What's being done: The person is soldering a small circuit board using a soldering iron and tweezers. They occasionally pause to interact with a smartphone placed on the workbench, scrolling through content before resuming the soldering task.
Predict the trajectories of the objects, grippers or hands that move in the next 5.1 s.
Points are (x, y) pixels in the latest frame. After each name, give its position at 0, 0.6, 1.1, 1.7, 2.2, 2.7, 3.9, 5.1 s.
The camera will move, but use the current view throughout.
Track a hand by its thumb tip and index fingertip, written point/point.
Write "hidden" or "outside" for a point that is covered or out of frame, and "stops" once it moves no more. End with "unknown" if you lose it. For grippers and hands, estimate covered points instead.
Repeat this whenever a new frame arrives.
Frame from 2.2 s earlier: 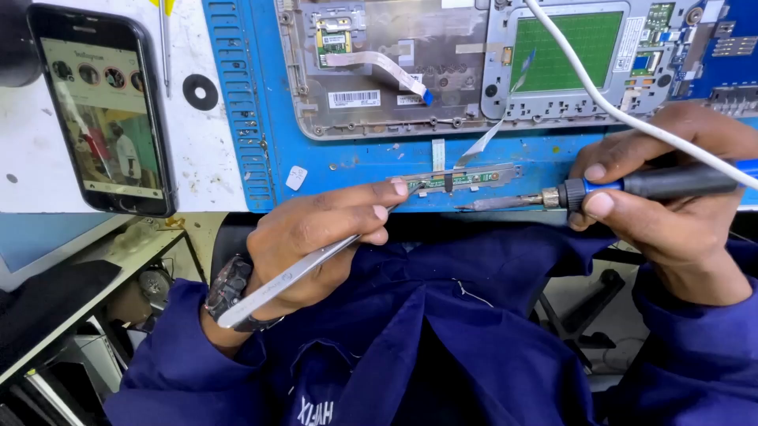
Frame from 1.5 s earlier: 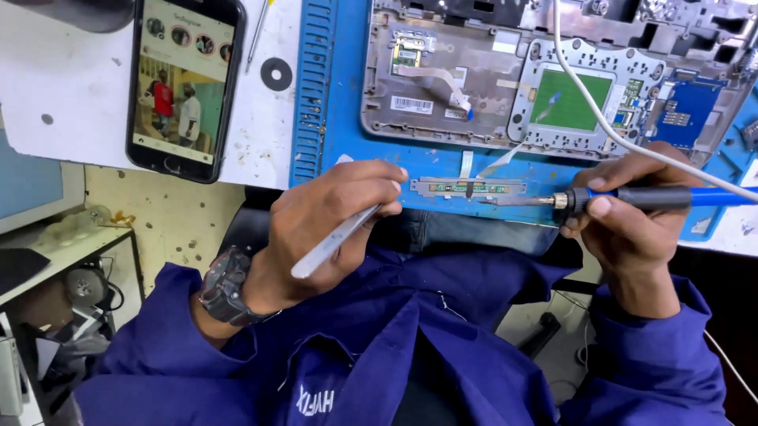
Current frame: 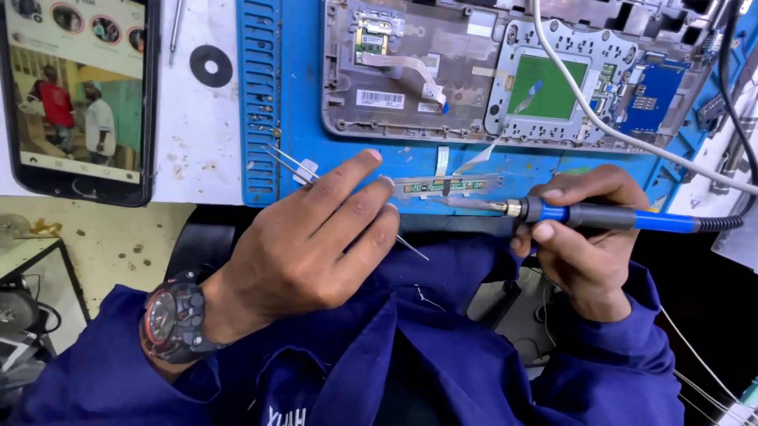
blue and black soldering iron: (574, 214) (680, 195) (612, 229) (567, 222) (568, 223) (564, 221) (571, 214) (575, 235)
metal tweezers: (346, 202) (343, 199) (352, 207) (360, 204) (357, 199) (356, 197) (355, 199) (474, 255)
left hand: (400, 201)/(381, 222) (402, 208)/(376, 228) (408, 214)/(395, 222) (415, 190)/(408, 196) (411, 189)/(408, 191) (411, 191)/(406, 192) (413, 192)/(406, 197) (538, 250)/(520, 236)
right hand: (533, 225)/(556, 203) (639, 200)/(656, 178) (573, 230)/(591, 216) (528, 221)/(547, 204) (534, 223)/(546, 200) (526, 220)/(539, 197) (535, 209)/(550, 193) (548, 238)/(546, 217)

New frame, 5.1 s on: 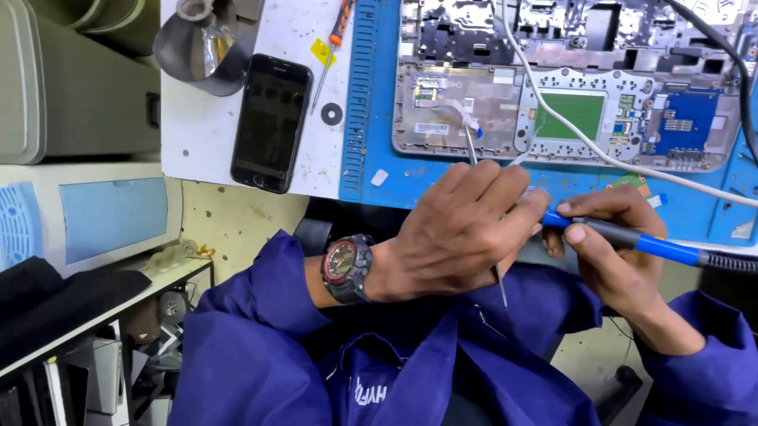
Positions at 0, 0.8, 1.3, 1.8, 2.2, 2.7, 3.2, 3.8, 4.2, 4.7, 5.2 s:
blue and black soldering iron: (596, 228) (592, 228) (625, 213) (609, 208) (595, 218) (585, 217) (612, 209) (599, 219) (617, 215) (693, 226) (687, 230)
metal tweezers: (486, 219) (485, 212) (350, 195) (322, 232) (485, 214) (488, 207) (374, 242) (372, 214) (409, 216) (445, 213) (393, 246)
small narrow circuit board with ribbon cables: (485, 191) (485, 191) (485, 191) (485, 191) (485, 191) (485, 191) (485, 191) (485, 191) (485, 191) (490, 198) (439, 188)
left hand: (531, 212)/(522, 207) (533, 207)/(527, 208) (451, 196)/(393, 127) (411, 219)/(366, 187) (546, 206)/(542, 183) (543, 192)/(536, 189) (341, 231)/(410, 255) (420, 208)/(419, 198) (449, 196)/(448, 188) (474, 197)/(466, 194) (394, 200)/(438, 197)
right hand: (569, 229)/(570, 215) (569, 227)/(567, 213) (609, 212)/(607, 200) (603, 208)/(599, 195) (576, 218)/(572, 203) (566, 221)/(560, 204) (594, 211)/(581, 192) (585, 222)/(570, 198) (576, 218)/(587, 200) (630, 222)/(645, 212) (629, 224)/(639, 217)

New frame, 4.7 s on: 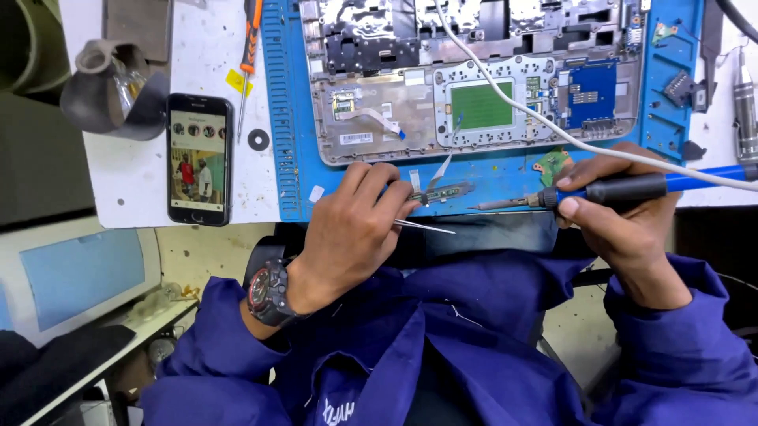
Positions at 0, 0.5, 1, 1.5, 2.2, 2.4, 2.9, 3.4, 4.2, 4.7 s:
blue and black soldering iron: (610, 191) (606, 196) (593, 194) (600, 194) (569, 183) (563, 181) (551, 190) (540, 198) (531, 201) (532, 203)
metal tweezers: (385, 219) (331, 262) (350, 286) (379, 262) (352, 226) (352, 222) (344, 224) stops
small narrow circuit board with ribbon cables: (429, 196) (371, 196) (376, 214) (385, 205) (406, 183) (404, 183) stops
left hand: (410, 198)/(401, 197) (325, 217)/(366, 207) (369, 241)/(381, 239) (401, 210)/(410, 199) (360, 187)/(382, 178) (368, 180)/(377, 182) (380, 184)/(382, 179) (377, 186)/(386, 183) stops
right hand: (555, 197)/(568, 185) (554, 199)/(562, 190) (544, 202)/(552, 190) (548, 205)/(554, 192) (528, 199)/(536, 175) (517, 194)/(531, 177) (511, 191)/(521, 183) (502, 198)/(512, 191) stops

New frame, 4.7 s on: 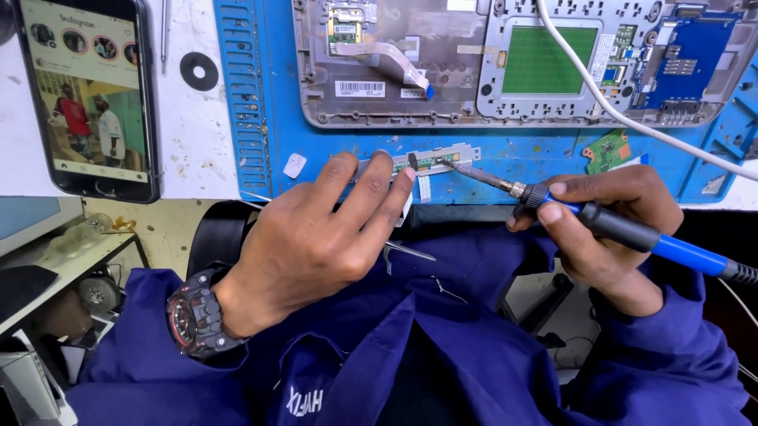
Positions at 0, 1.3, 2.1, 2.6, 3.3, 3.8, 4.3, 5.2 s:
blue and black soldering iron: (592, 219) (584, 241) (569, 253) (570, 251) (569, 251) (569, 248) stops
right hand: (542, 205)/(565, 197) (536, 217)/(562, 211) (520, 227)/(549, 227) (522, 228)/(552, 229) (520, 230)/(549, 228) (521, 229)/(549, 227) stops

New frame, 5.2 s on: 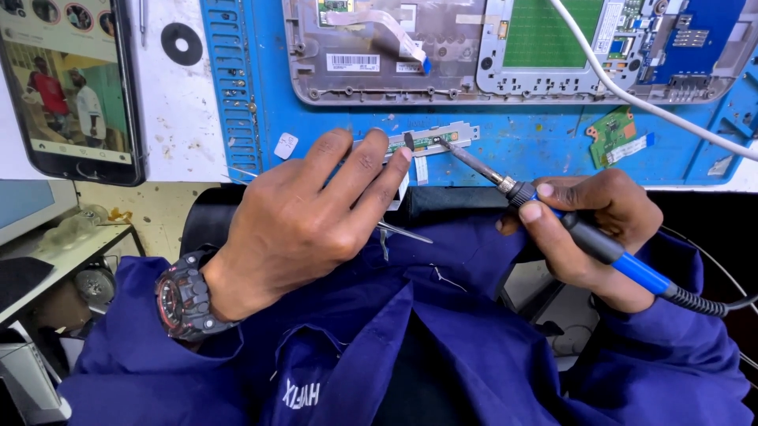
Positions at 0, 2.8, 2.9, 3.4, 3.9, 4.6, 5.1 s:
blue and black soldering iron: (572, 226) (571, 218) (569, 218) (554, 219) (546, 219) stops
metal tweezers: (330, 206) hidden outside (319, 181) (325, 186) stops
right hand: (523, 205)/(552, 206) (523, 199)/(555, 201) (519, 200)/(547, 201) (505, 205)/(528, 202) (497, 205)/(523, 200) stops

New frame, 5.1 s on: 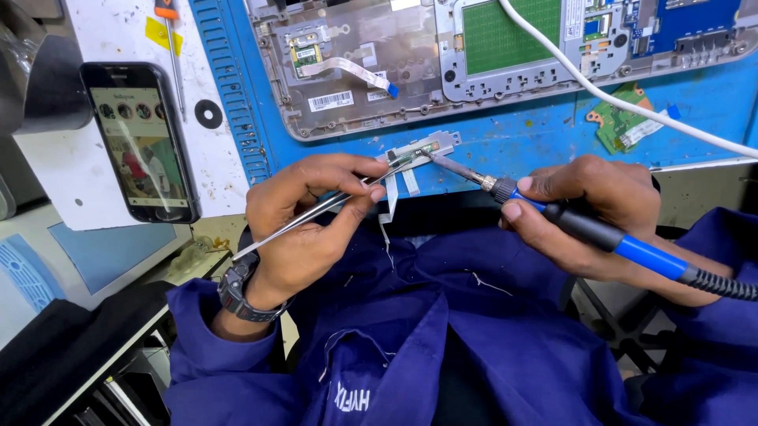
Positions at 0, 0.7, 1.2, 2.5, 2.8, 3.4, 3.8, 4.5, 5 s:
blue and black soldering iron: (564, 217) (575, 210) (571, 210) (581, 186) (580, 185) (579, 193) stops
right hand: (511, 208)/(538, 199) (518, 202)/(543, 192) (515, 205)/(541, 190) (517, 178)/(545, 171) (519, 178)/(550, 169) (522, 190)/(550, 176) (518, 190)/(544, 184) (515, 186)/(547, 182) (520, 186)/(555, 178)

